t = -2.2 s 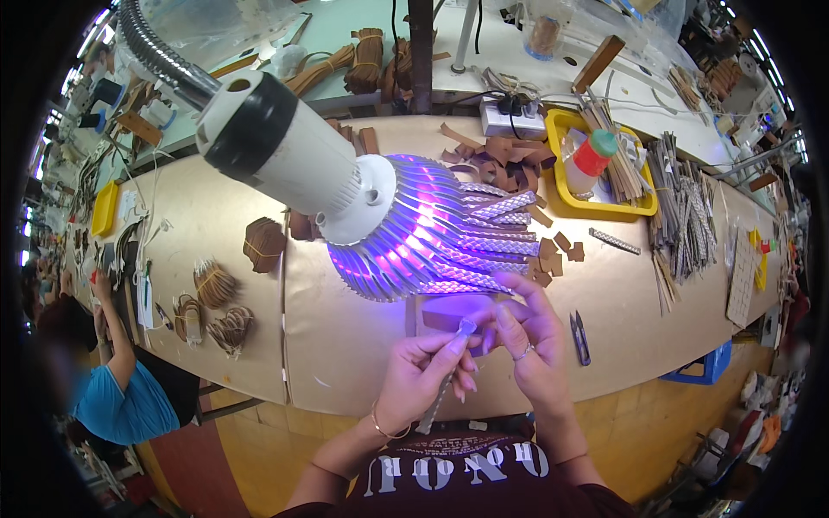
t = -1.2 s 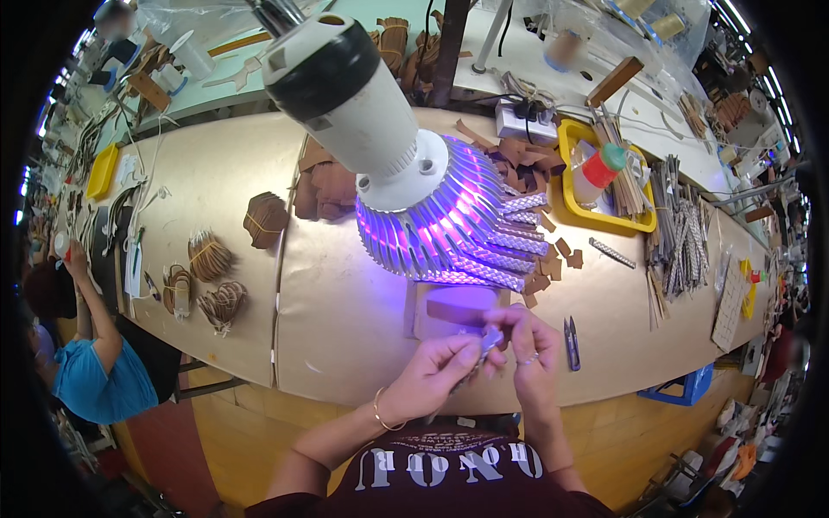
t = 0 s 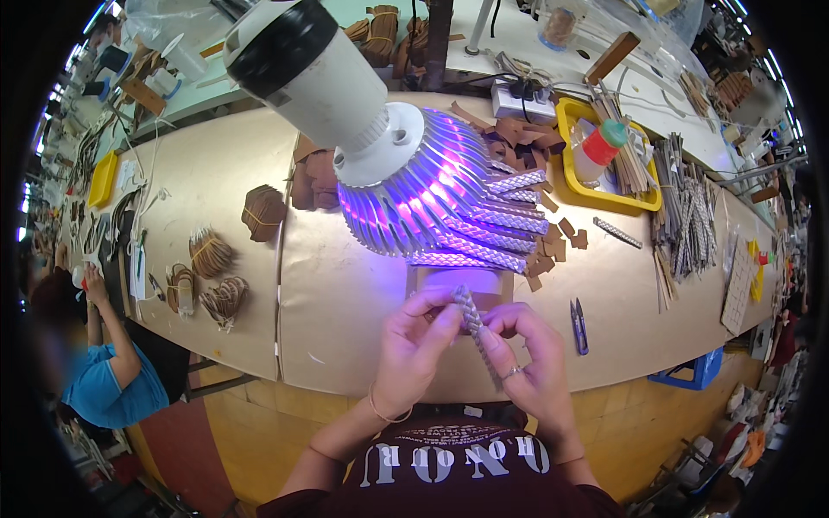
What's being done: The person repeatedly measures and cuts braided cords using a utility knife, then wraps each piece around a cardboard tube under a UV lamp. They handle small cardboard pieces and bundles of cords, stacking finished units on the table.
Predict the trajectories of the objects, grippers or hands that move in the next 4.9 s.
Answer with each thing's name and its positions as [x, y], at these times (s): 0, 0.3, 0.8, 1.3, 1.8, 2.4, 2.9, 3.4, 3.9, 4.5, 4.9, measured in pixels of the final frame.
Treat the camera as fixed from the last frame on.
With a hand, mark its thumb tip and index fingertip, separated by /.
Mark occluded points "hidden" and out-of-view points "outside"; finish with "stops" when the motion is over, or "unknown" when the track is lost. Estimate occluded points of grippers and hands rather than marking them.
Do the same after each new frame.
short braided cord: [479, 337] [489, 313] [466, 302] [454, 296] [450, 297] [448, 296] [448, 296] [453, 295] [460, 297] stops
left hand: [447, 307]/[465, 288] [460, 322]/[458, 302] [438, 296]/[433, 284] [418, 300]/[407, 267] [413, 302]/[406, 268] [412, 303]/[406, 272] [411, 298]/[402, 271] [421, 292]/[409, 285] [451, 329]/[439, 300] stops
right hand: [483, 334]/[490, 327] [515, 311]/[513, 308] [474, 303]/[474, 293] [455, 297]/[458, 287] [451, 298]/[454, 290] [449, 296]/[452, 289] [445, 293]/[448, 286] [449, 291]/[458, 286] [447, 287]/[458, 283] [495, 291]/[525, 300] [496, 307]/[525, 314]

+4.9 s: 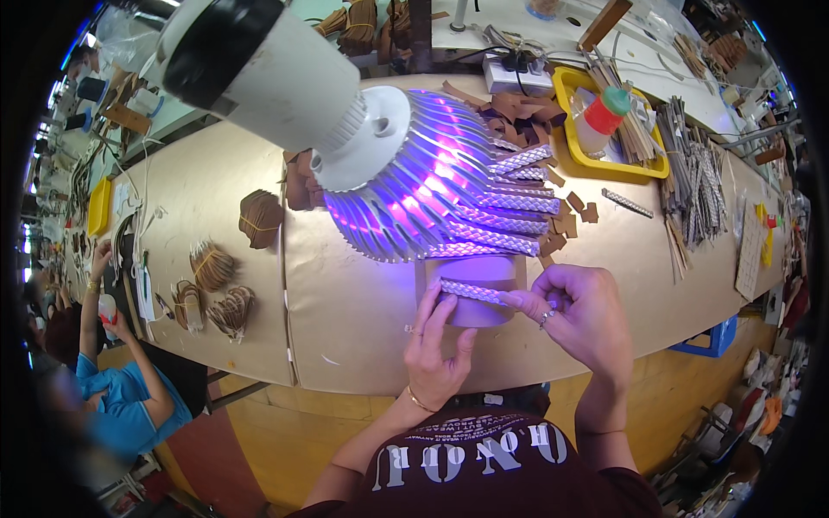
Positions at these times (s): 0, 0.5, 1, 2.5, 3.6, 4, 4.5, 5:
short braided cord: [477, 293] [475, 291] [469, 294] [457, 297] [463, 300] [458, 300] [464, 289] [491, 339]
brown backing strip: [479, 299] [480, 297] hidden hidden hidden hidden [496, 295] [532, 325]
left hand: [470, 325]/[450, 295] [465, 325]/[447, 295] [465, 327]/[443, 300] [488, 340]/[471, 307] [494, 339]/[475, 308] [489, 339]/[470, 309] [479, 331]/[467, 300] [488, 354]/[489, 323]
right hand: [510, 299]/[541, 303] [515, 291]/[534, 293] [505, 293]/[526, 295] [485, 286]/[490, 304] [498, 300]/[505, 309] [489, 298]/[503, 310] [500, 284]/[501, 274] [515, 348]/[517, 330]

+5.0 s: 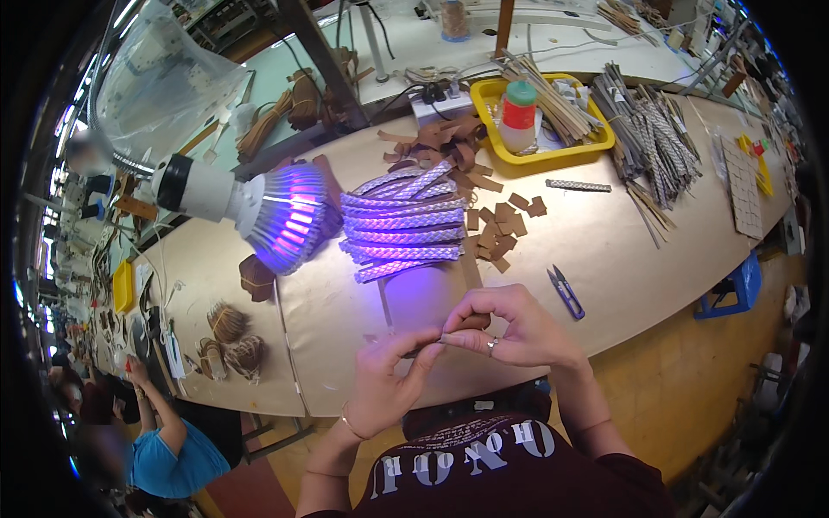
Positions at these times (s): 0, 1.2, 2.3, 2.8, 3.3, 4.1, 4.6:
short braided cord: [434, 339] [422, 302] [415, 304] [452, 308] [455, 310] [485, 311] [495, 306]
brown backing strip: [471, 321] [429, 274] [422, 278] [466, 285] [472, 290] [505, 294] [499, 287]
dark thread snips: [566, 293] hidden [465, 303] [473, 312] [475, 310] [498, 314] [505, 306]
left hand: [438, 355]/[434, 327] [418, 308]/[427, 299] [411, 309]/[419, 303] [442, 315]/[451, 303] [448, 314]/[455, 310] [479, 316]/[484, 311] [489, 310]/[493, 307]
right hand: [452, 343]/[453, 327] [478, 300]/[475, 291] [476, 305]/[472, 316] [476, 312]/[487, 329] [479, 312]/[485, 334] [506, 309]/[505, 340] [515, 302]/[512, 336]

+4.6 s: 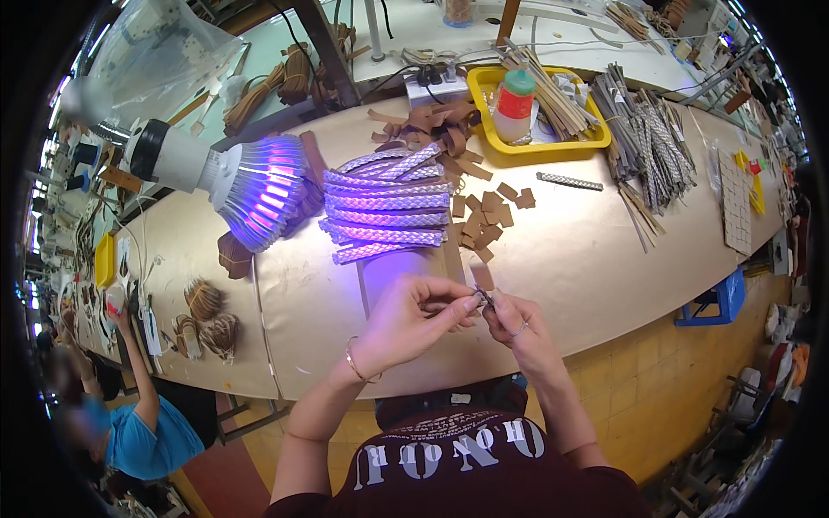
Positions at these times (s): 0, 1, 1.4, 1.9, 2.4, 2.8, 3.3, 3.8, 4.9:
short braided cord: [477, 297] [483, 380] [509, 357] [464, 347] [433, 212] [411, 168] hidden hidden hidden
bundle of braided cords: [386, 203] [386, 203] [386, 203] [386, 203] [386, 203] [386, 203] [386, 203] [386, 203] [391, 224]
dark thread snips: [487, 298] [585, 266] stops
left hand: [471, 301]/[475, 298] [485, 381]/[482, 376] [514, 360]/[507, 353] [467, 350]/[470, 337] [435, 245]/[437, 223] [437, 210]/[438, 193] [387, 279]/[385, 261] [511, 315]/[499, 255] [414, 256]/[386, 234]
right hand: [498, 294]/[492, 329] [566, 321]/[566, 318] [550, 326]/[559, 320] [547, 333]/[565, 315] [582, 308]/[584, 313] [546, 238]/[556, 241] [471, 191]/[475, 184] [513, 280]/[518, 278] [421, 258]/[369, 135]

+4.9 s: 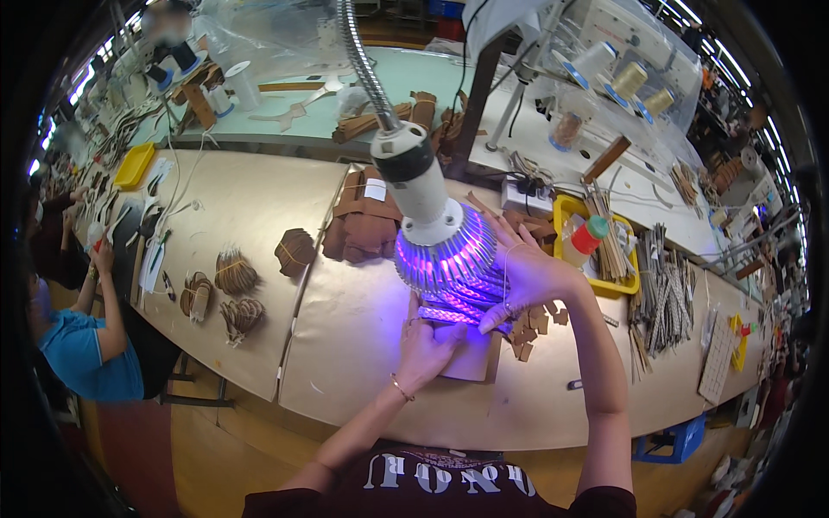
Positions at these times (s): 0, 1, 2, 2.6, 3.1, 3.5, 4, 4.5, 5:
bundle of braided cords: [464, 298] [449, 329] [445, 385] [427, 397] [419, 393] [425, 411] [413, 354] [509, 391] [518, 389]
rubber band: hidden [497, 360] [512, 391] [476, 409] [465, 406] [433, 406] [396, 403] hidden hidden
left hand: [465, 330]/[439, 301] [458, 329]/[464, 309] [432, 403]/[462, 358] [422, 417]/[443, 377] [406, 425]/[437, 388] [406, 440]/[445, 401] [422, 395]/[434, 364] [488, 427]/[493, 330] [511, 419]/[509, 346]
right hand: [485, 336]/[480, 220] [460, 358]/[485, 288] [479, 388]/[482, 363] [440, 417]/[453, 380] [429, 420]/[448, 328] [421, 462]/[437, 335] [437, 461]/[429, 443] [505, 405]/[547, 342] [517, 390]/[522, 366]

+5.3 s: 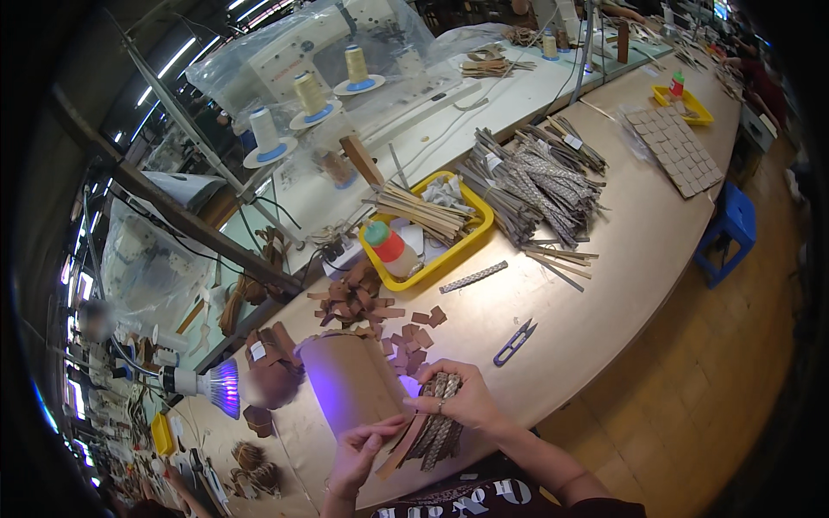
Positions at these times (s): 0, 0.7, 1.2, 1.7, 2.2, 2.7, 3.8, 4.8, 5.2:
bundle of braided cords: [434, 417] [317, 435] [338, 437] [313, 443] stops
dark thread snips: [514, 343] [514, 343] [514, 343] [515, 339] [517, 335] [502, 364] [458, 385] [471, 372] [477, 366]
white paper card: hidden hidden hidden [439, 349] [427, 387] [423, 372] [452, 382] [487, 362] [457, 379]
left hand: [390, 439]/[387, 409] [314, 447]/[316, 433] [333, 446]/[317, 437] [440, 411]/[435, 381] [438, 393]/[428, 367] [434, 380]/[435, 365] [463, 395]/[458, 359] [497, 370]/[485, 338] [403, 438]/[394, 409]
right hand: [408, 404]/[416, 386] [428, 240]/[430, 233] [447, 224]/[447, 207] [459, 356]/[457, 345] [507, 348]/[528, 311] [505, 378]/[495, 368] [470, 383]/[471, 402] [505, 323]/[527, 319] [468, 292]/[478, 288]

